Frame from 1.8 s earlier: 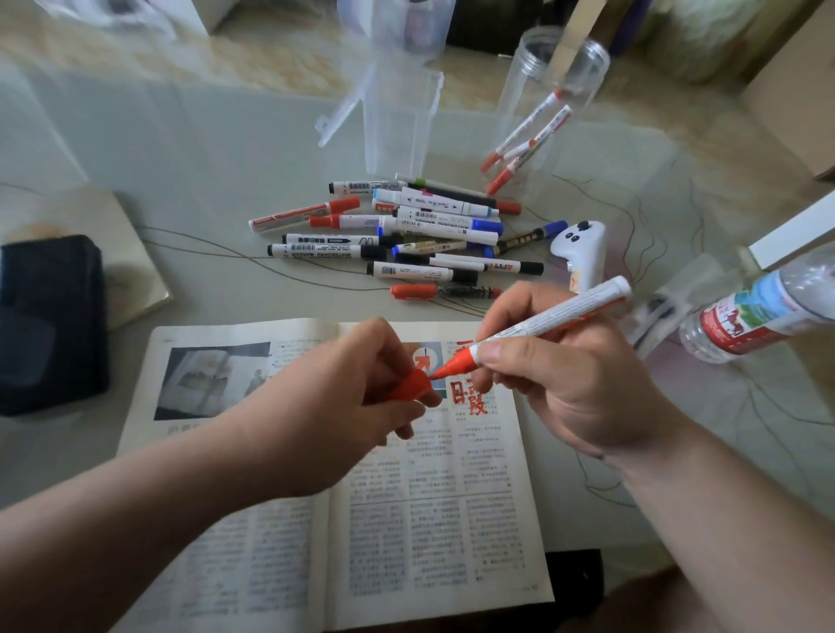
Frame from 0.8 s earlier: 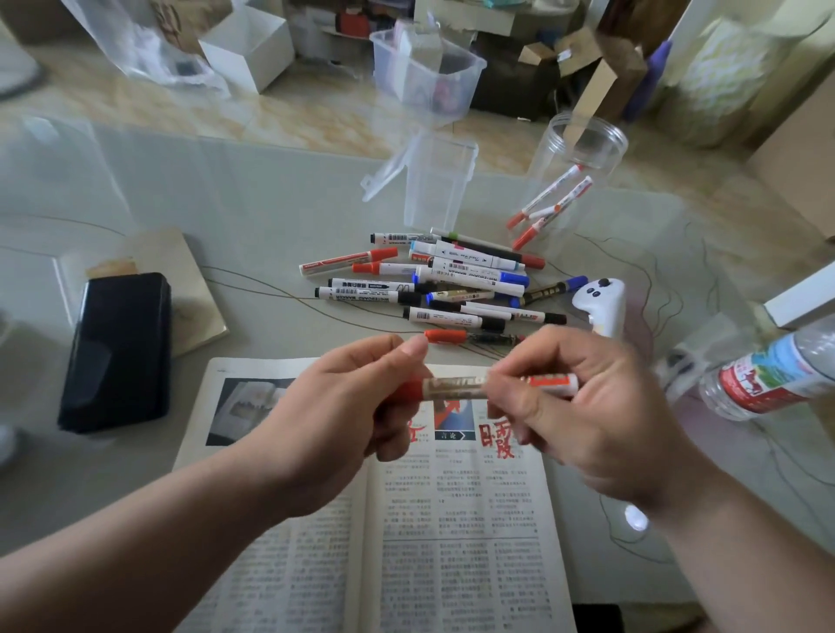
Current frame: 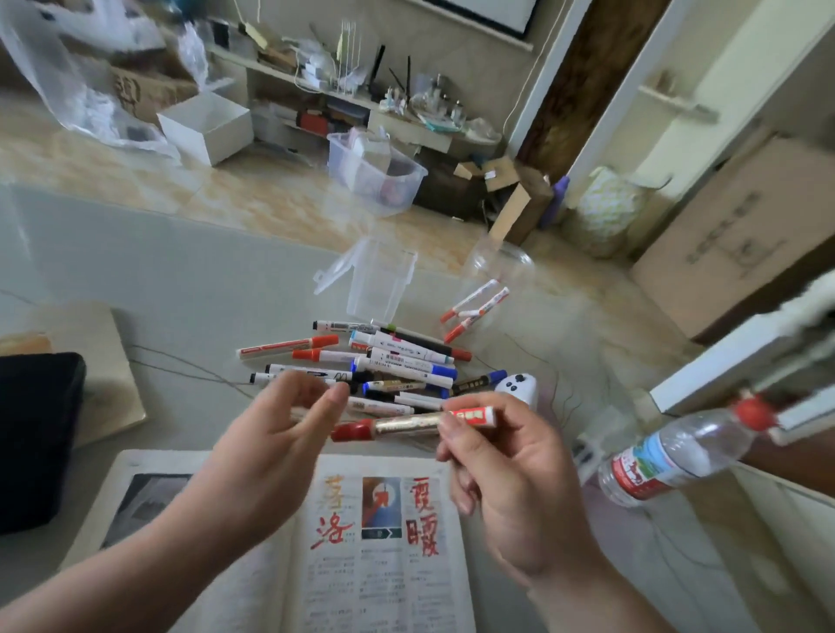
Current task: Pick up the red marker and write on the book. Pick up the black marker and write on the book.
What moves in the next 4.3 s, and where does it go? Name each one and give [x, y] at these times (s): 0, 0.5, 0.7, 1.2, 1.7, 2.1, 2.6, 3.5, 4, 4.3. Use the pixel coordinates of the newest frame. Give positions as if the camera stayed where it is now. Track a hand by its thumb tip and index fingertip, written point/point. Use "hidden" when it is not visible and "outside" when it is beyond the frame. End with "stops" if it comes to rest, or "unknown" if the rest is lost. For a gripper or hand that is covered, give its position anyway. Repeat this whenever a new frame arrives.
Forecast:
white marker with red cap: [415, 423] [548, 250] [535, 240] [473, 311] stops
dark gray marker with red cap: [412, 428] [412, 428] [412, 428] [412, 428] [380, 453] [391, 508] [441, 478] [399, 520] [393, 531] [400, 522]
left hand: [349, 388]/[348, 400] [380, 386]/[371, 403] [384, 386]/[373, 404] [334, 367]/[328, 387] [352, 459]/[350, 435] [377, 525]/[385, 540] [374, 555]/[367, 478] [359, 613]/[350, 463] stops
right hand: [447, 426]/[442, 423] [562, 236]/[558, 242] [541, 229]/[535, 235] [425, 427]/[419, 416] [392, 455]/[386, 458] [374, 507]/[382, 513] [448, 433]/[456, 463] [370, 529]/[381, 527] [366, 540]/[375, 540] [372, 530]/[384, 532]

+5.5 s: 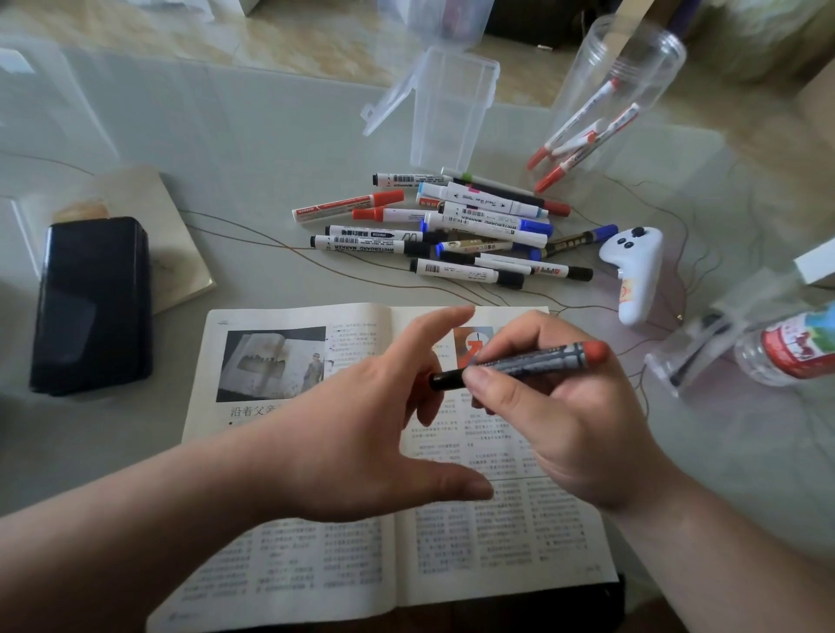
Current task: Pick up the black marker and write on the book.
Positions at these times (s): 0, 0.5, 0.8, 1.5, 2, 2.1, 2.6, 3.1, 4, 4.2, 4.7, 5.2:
dark gray marker with red cap: [518, 365] [511, 364] [498, 371] [476, 427] [470, 384] [469, 393] [584, 383] hidden hidden hidden hidden hidden
left hand: [495, 485]/[479, 305] [453, 405]/[480, 365] [451, 401]/[451, 391] [431, 347]/[406, 414] [427, 336]/[401, 392] [411, 338]/[385, 380] [506, 332]/[475, 370] unknown
right hand: [472, 371]/[482, 368] [504, 376]/[479, 356] [496, 390]/[516, 367] [450, 427]/[470, 454] [467, 399]/[474, 384] [470, 387]/[472, 385] [581, 343]/[596, 368] unknown

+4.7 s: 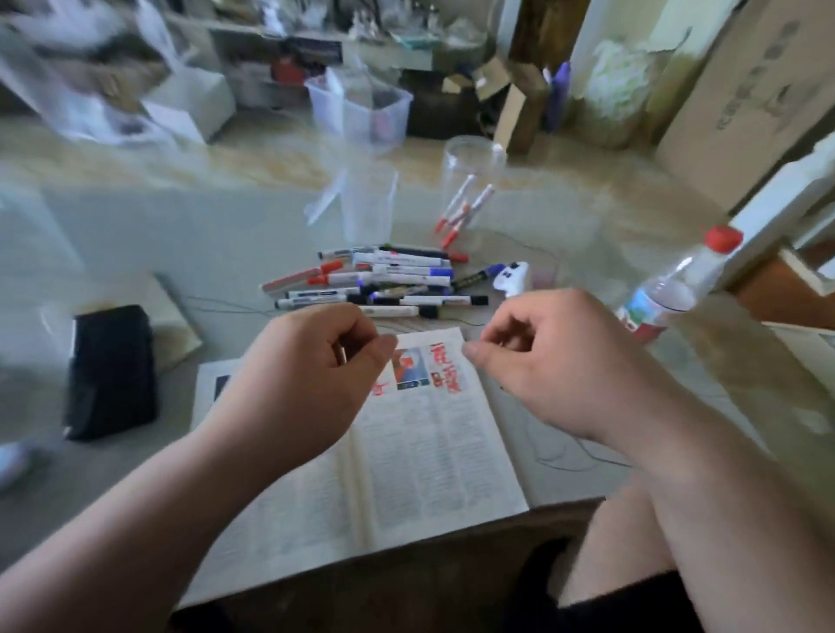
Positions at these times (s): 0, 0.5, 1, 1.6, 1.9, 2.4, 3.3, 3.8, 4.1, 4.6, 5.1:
white marker with black cap and barcode: [398, 311] [398, 311] [401, 331] [421, 361] [440, 358] [457, 347] [409, 385] [408, 391] [409, 391] [415, 394] [416, 377]
left hand: [392, 337]/[367, 370] [349, 318]/[330, 340] [349, 336]/[332, 356] [387, 366]/[384, 380] [411, 363]/[402, 385] [328, 366]/[336, 363] [371, 432]/[365, 358] stops
right hand: [465, 343]/[492, 357] [403, 331]/[395, 314] [403, 327]/[392, 320] [387, 363]/[382, 371] [403, 359]/[415, 366] [428, 347]/[430, 355] [376, 390]/[394, 391] [378, 397]/[393, 397] [378, 398]/[393, 397] [388, 404]/[405, 400] [380, 388]/[397, 389]

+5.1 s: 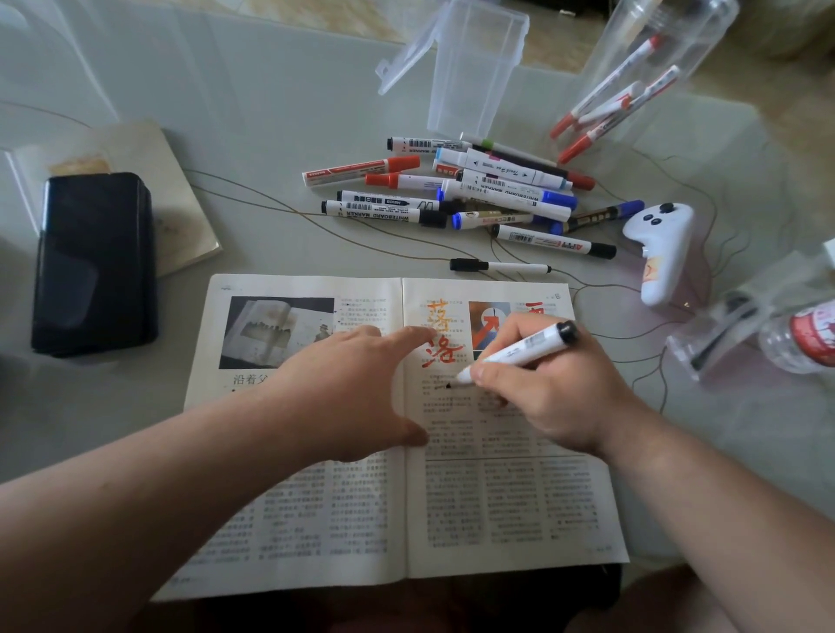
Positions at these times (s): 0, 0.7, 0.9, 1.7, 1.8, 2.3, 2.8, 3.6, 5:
white marker with black cap and barcode: [513, 355] [495, 378] [500, 375] [562, 323] [553, 331] [538, 318] [486, 332] [500, 324] [628, 89]
left hand: [438, 429]/[442, 313] [437, 430]/[441, 315] [439, 430]/[442, 313] [526, 479]/[518, 273] [526, 483]/[524, 281] [477, 328]/[481, 340] [408, 281]/[411, 331] [465, 285]/[437, 324] [572, 89]/[546, 129]
right hand: [467, 369]/[491, 375] [453, 390]/[477, 397] [465, 384]/[493, 392] [523, 336]/[530, 341] [518, 347]/[526, 354] [538, 331]/[498, 303] [533, 321]/[523, 340] [514, 321]/[515, 333] [720, 44]/[721, 47]

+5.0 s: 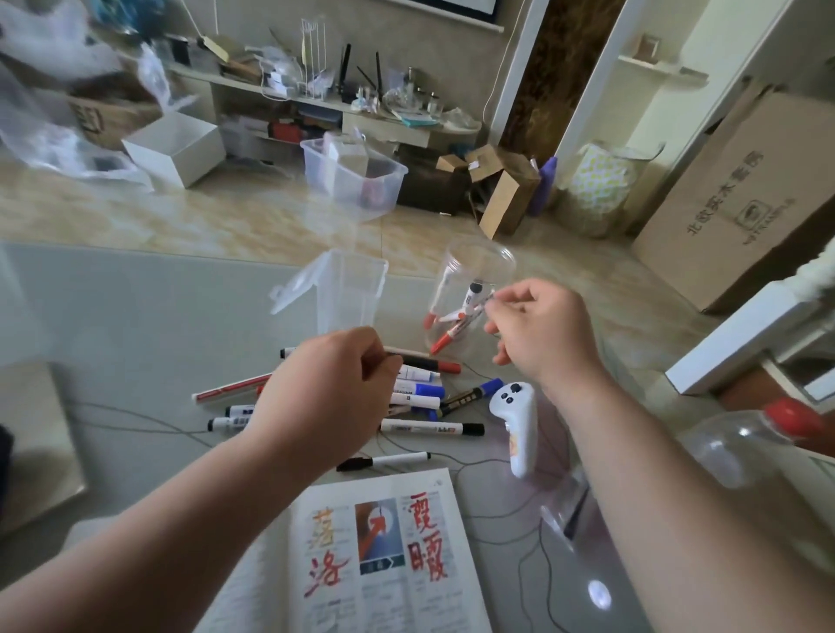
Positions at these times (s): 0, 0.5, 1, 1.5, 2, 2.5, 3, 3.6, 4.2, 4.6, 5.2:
white whiteboard marker with black cap: [432, 427] [432, 427] [422, 436] [413, 550] outside [491, 575] [395, 626] outside outside outside outside
left hand: [393, 348]/[375, 382] [259, 503]/[219, 548] [296, 515]/[263, 548] outside/[373, 591] outside outside/[307, 556] outside/[308, 548] outside/[305, 545] outside/[304, 545] outside/[303, 545] outside/[304, 548]
right hand: [496, 301]/[496, 305] [425, 437]/[416, 433] [442, 440]/[424, 424] [374, 564]/[386, 574] outside [458, 574]/[454, 581] outside outside outside outside outside

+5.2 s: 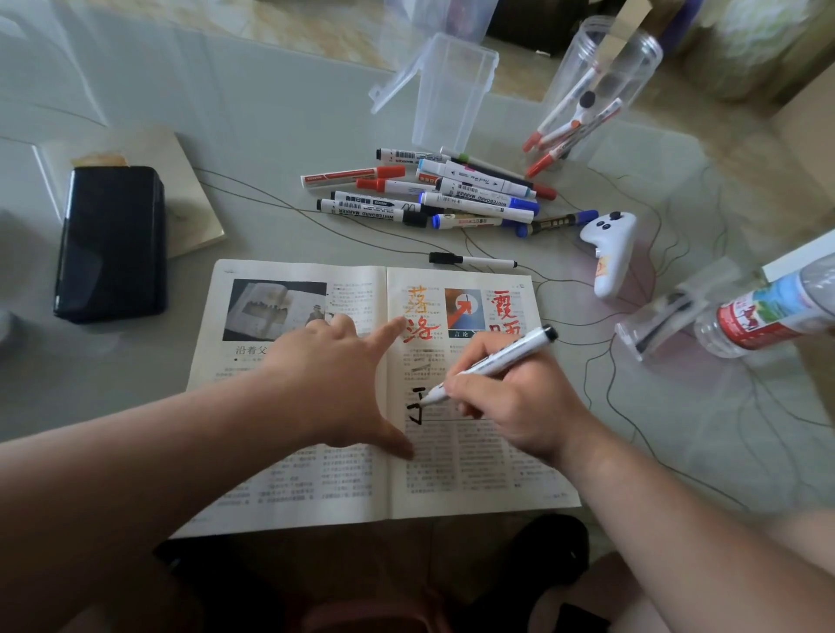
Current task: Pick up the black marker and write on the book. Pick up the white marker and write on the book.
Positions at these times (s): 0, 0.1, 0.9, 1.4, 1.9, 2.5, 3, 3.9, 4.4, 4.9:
white whiteboard marker with black cap: [488, 367] [508, 351] [526, 312] [522, 301] [515, 296] [448, 343] [478, 291] [524, 226] outside [569, 90]
left hand: [431, 451]/[409, 301] [427, 453]/[409, 296] [433, 364]/[475, 261] [464, 333]/[469, 295] [471, 296]/[455, 318] [400, 239]/[385, 289] [424, 219]/[402, 271] [481, 156]/[489, 185] [474, 89]/[484, 119] [409, 95]/[414, 125]
right hand: [444, 379]/[454, 387] [467, 360]/[473, 370] [482, 313]/[471, 317] [494, 311]/[472, 296] [491, 302]/[461, 274] [453, 354]/[442, 329] [506, 307]/[497, 288] [558, 197]/[555, 206] outside [513, 192]/[503, 187]

